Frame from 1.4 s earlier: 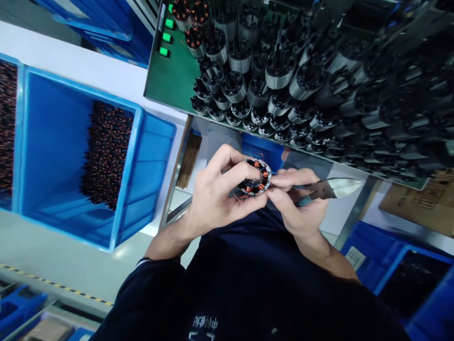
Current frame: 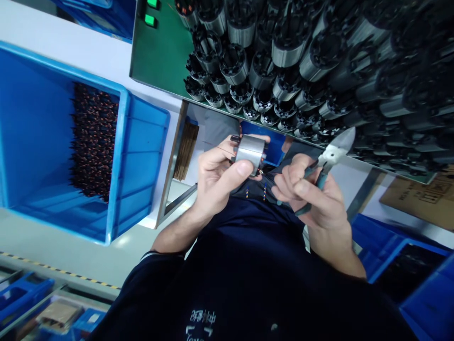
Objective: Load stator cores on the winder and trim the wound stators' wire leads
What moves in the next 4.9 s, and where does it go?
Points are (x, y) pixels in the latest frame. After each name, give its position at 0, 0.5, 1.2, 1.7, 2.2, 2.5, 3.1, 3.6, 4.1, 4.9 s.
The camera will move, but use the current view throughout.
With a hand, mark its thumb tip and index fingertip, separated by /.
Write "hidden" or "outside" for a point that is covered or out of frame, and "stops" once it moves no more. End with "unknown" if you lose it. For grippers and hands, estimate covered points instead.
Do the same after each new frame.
teal-handled cutting pliers: (328, 159) (274, 184) (288, 167) (268, 179) (252, 188) (245, 192) (276, 184) (339, 187) (321, 174) (267, 184)
copper-wound stator: (249, 154) (253, 155) (201, 136) (107, 120) (79, 98) hidden hidden hidden hidden hidden
copper-wound stator: (187, 11) (187, 11) (187, 11) (187, 11) (187, 11) (187, 11) (194, 80) (252, 165) (257, 156) (247, 149)
left hand: (248, 170)/(250, 170) (261, 172)/(256, 169) (201, 146)/(206, 139) (121, 125)/(120, 122) (91, 99)/(79, 87) (151, 20)/outside (206, 94)/(191, 95) (272, 185)/(255, 167) (269, 175)/(263, 162) (250, 158)/(253, 155)
right hand: (292, 182)/(292, 185) (258, 189)/(260, 189) (273, 176)/(264, 178) unknown

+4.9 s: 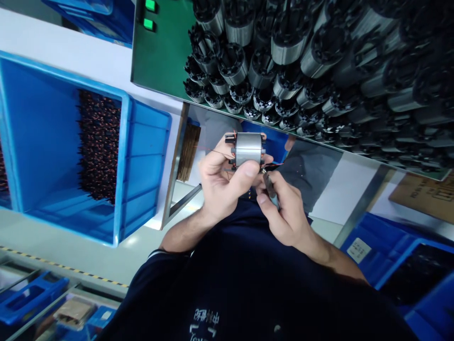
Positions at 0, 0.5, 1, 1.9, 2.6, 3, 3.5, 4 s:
teal-handled cutting pliers: (270, 186) (277, 180) (303, 172) (258, 186) (271, 199) (333, 184) (374, 194) (344, 161)
copper-wound stator: (248, 151) (257, 153) (11, 124) hidden hidden hidden hidden hidden
copper-wound stator: outside outside outside outside (143, 6) (245, 158) (268, 183) (266, 160)
left hand: (251, 161)/(254, 157) (267, 166)/(262, 166) (55, 136)/(42, 135) (90, 55)/(81, 43) (166, 14)/(154, 18) (266, 187)/(247, 169) (295, 209)/(276, 193) (274, 178)/(267, 169)
right hand: (259, 197)/(254, 191) (265, 190)/(261, 192) (286, 179)/(285, 177) (248, 190)/(248, 191) (263, 201)/(257, 198) (275, 179)/(269, 172) (286, 191)/(289, 184) (304, 186)/(306, 197)

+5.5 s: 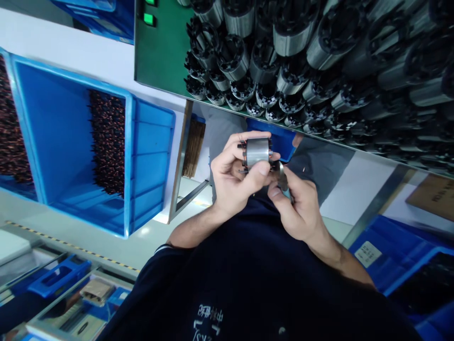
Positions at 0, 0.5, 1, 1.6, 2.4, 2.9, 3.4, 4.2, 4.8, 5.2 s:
teal-handled cutting pliers: (282, 178) (280, 177) (279, 176) (262, 193) (347, 177) (368, 182) (361, 168) (361, 165) (374, 178) (285, 187)
copper-wound stator: (257, 154) outside (124, 142) hidden hidden hidden hidden hidden hidden hidden
copper-wound stator: outside outside outside outside (228, 151) (261, 174) (268, 168) (274, 174) (258, 148) (267, 156)
left hand: (266, 166)/(262, 161) (63, 145)/(51, 154) (140, 149)/(141, 147) (154, 20)/outside (256, 175)/(230, 167) (285, 191)/(273, 179) (289, 198)/(274, 180) (284, 210)/(263, 184) (264, 158)/(267, 149) (271, 175)/(278, 147)

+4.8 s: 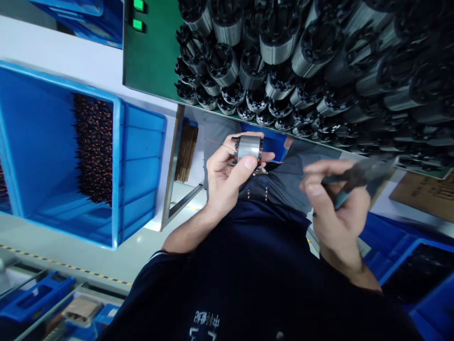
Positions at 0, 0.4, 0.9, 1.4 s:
teal-handled cutting pliers: (357, 176) (277, 189) (274, 180) (281, 169)
copper-wound stator: (248, 151) (257, 159) (255, 154) (10, 166)
left hand: (255, 161)/(258, 152) (262, 177)/(268, 149) (263, 166)/(262, 154) (65, 173)/(53, 174)
right hand: (299, 185)/(297, 175) (261, 194)/(261, 192) (260, 189)/(259, 193) (271, 179)/(270, 177)

